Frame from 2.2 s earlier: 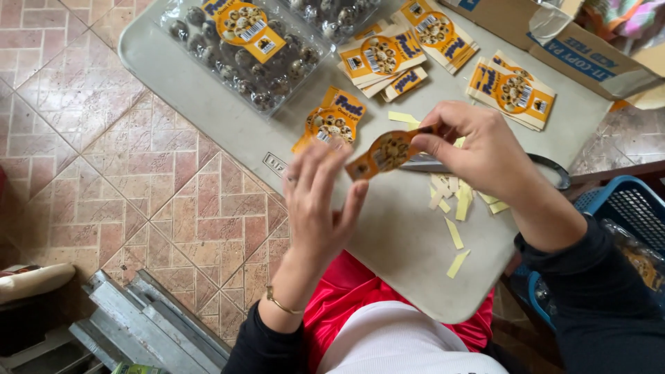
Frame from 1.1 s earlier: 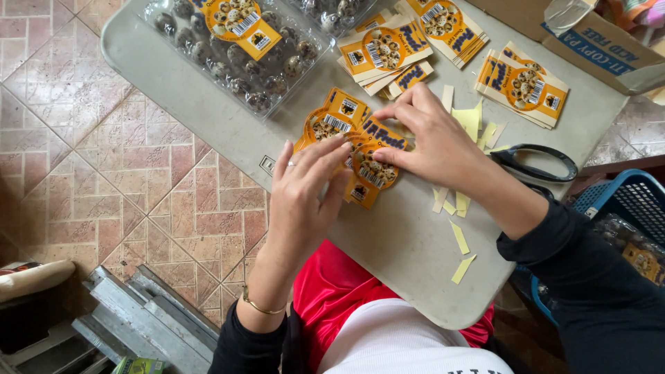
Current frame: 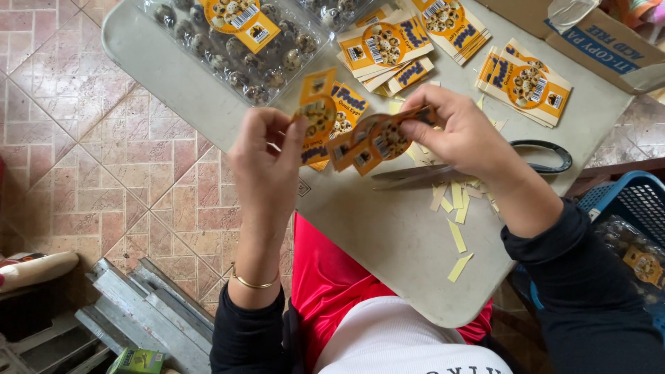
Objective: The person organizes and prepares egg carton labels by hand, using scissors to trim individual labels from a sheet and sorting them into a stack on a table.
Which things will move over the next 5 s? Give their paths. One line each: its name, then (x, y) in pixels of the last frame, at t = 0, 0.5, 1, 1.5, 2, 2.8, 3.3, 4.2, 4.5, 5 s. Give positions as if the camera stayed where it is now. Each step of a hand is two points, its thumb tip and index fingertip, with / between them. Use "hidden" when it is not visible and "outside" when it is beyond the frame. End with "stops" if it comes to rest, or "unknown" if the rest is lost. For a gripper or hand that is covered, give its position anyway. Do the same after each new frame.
stack of trimmed orange labels: (339, 116) (339, 116) (339, 116) (323, 116) (353, 135) (364, 139) (351, 128) (362, 127) (361, 128) (355, 136)
trimmed orange label: (386, 139) (382, 132) (385, 113) (376, 146) hidden hidden hidden hidden hidden hidden
left hand: (299, 120)/(290, 126) (345, 133)/(331, 129) (326, 130)/(304, 103) (329, 140)/(300, 105) (331, 137)/(327, 129) (330, 156)/(337, 112) (325, 148)/(343, 114) (333, 151)/(339, 120) (332, 152)/(339, 121) (370, 178)/(332, 120)
right hand: (400, 128)/(399, 119) (396, 117)/(398, 102) (405, 101)/(411, 96) (388, 130)/(387, 117) (371, 127)/(385, 113) (391, 143)/(359, 80) (377, 116)/(353, 98) (377, 132)/(374, 114) (375, 132)/(373, 116) (379, 135)/(379, 136)

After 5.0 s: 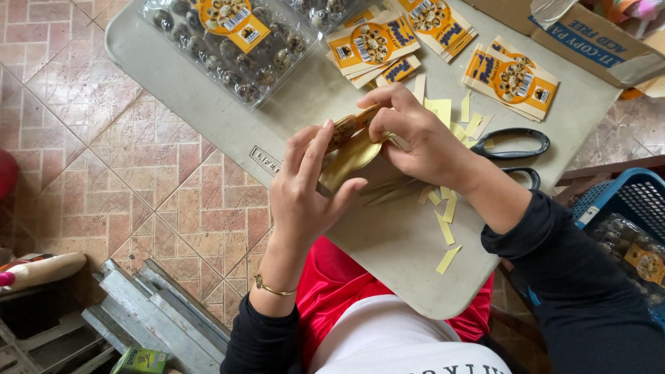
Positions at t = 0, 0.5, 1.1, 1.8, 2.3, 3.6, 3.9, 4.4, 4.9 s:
stack of trimmed orange labels: (351, 137) (343, 137) (333, 140) (333, 138) (335, 136) (307, 117) (306, 116) (295, 124) (298, 127)
left hand: (368, 179)/(330, 122) (319, 148)/(310, 117) (286, 148)/(281, 145) (301, 150)/(293, 134) (309, 148)/(299, 121) (281, 144)/(278, 117) (276, 142)/(275, 117) (271, 147)/(268, 124) (268, 153)/(265, 129)
right hand: (378, 137)/(377, 138) (376, 134)/(376, 136) (375, 131)/(373, 134) (376, 127)/(372, 131) (371, 125)/(369, 128) (367, 115)/(364, 100) (387, 200)/(358, 198) (524, 355)/(506, 331) (472, 322)/(486, 267)

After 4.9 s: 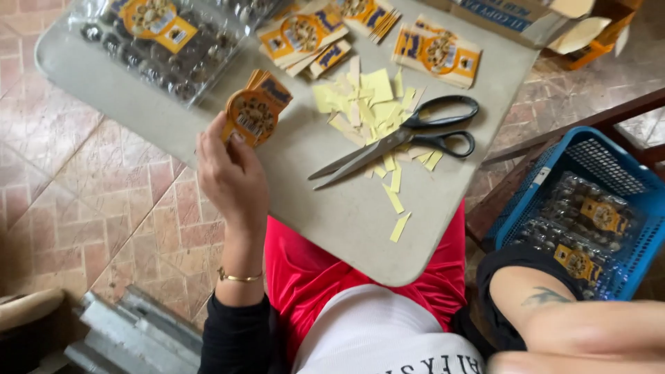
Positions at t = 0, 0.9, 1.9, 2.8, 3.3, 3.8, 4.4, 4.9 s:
stack of trimmed orange labels: (253, 112) (339, 153) (287, 179) (238, 187) (231, 202) (236, 200) (251, 196) (236, 200)
trimmed orange label: hidden hidden (307, 155) (278, 128) (278, 128) hidden hidden hidden
trimmed orange label: hidden hidden hidden (236, 178) (263, 91) (283, 125) (276, 135) hidden
trimmed orange label: hidden hidden hidden hidden hidden hidden (246, 132) (284, 126)
left hand: (227, 142)/(220, 117) (365, 215)/(290, 138) (286, 173)/(278, 141) (236, 178)/(225, 165) (229, 190)/(232, 167) (240, 185)/(240, 172) (244, 181)/(250, 160) (234, 189)/(240, 168)
right hand: (423, 248)/(425, 194) (355, 146)/(341, 139) (336, 154)/(336, 174) (258, 123)/(267, 113) (304, 94)/(276, 83) (276, 101)/(266, 97) (276, 139)/(275, 137) (279, 92)/(269, 85)

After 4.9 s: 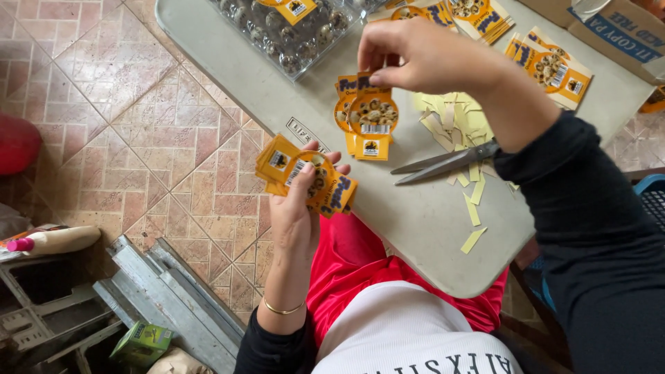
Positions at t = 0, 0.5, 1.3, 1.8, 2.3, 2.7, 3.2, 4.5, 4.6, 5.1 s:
stack of trimmed orange labels: (308, 178) (313, 171) (301, 182) (308, 179) (325, 178) (289, 183) (304, 184) (306, 183) (311, 179) (298, 190)
trimmed orange label: (373, 115) (358, 115) (358, 115) hidden hidden hidden hidden hidden hidden hidden
trimmed orange label: hidden (320, 161) (389, 127) (357, 120) (357, 120) (357, 120) hidden hidden hidden hidden
trimmed orange label: hidden hidden hidden hidden (336, 134) (395, 135) (356, 133) hidden hidden hidden
trimmed orange label: hidden hidden hidden hidden hidden hidden hidden hidden (309, 172) (376, 131)
left hand: (311, 167)/(316, 147) (320, 160)/(315, 142) (300, 170)/(306, 151) (308, 166)/(313, 149) (319, 162)/(324, 144) (285, 174)/(293, 155) (300, 173)/(309, 156) (308, 171)/(307, 158) (315, 170)/(308, 152) (299, 178)/(300, 157)
right hand: (374, 81)/(365, 72) (352, 175)/(371, 157) (386, 95)/(373, 95) (349, 109)/(343, 96) (349, 152)/(354, 140) (408, 108)/(382, 107) (337, 126)/(334, 114) (339, 177)/(347, 147) (339, 193)/(352, 163) (390, 91)/(359, 74)

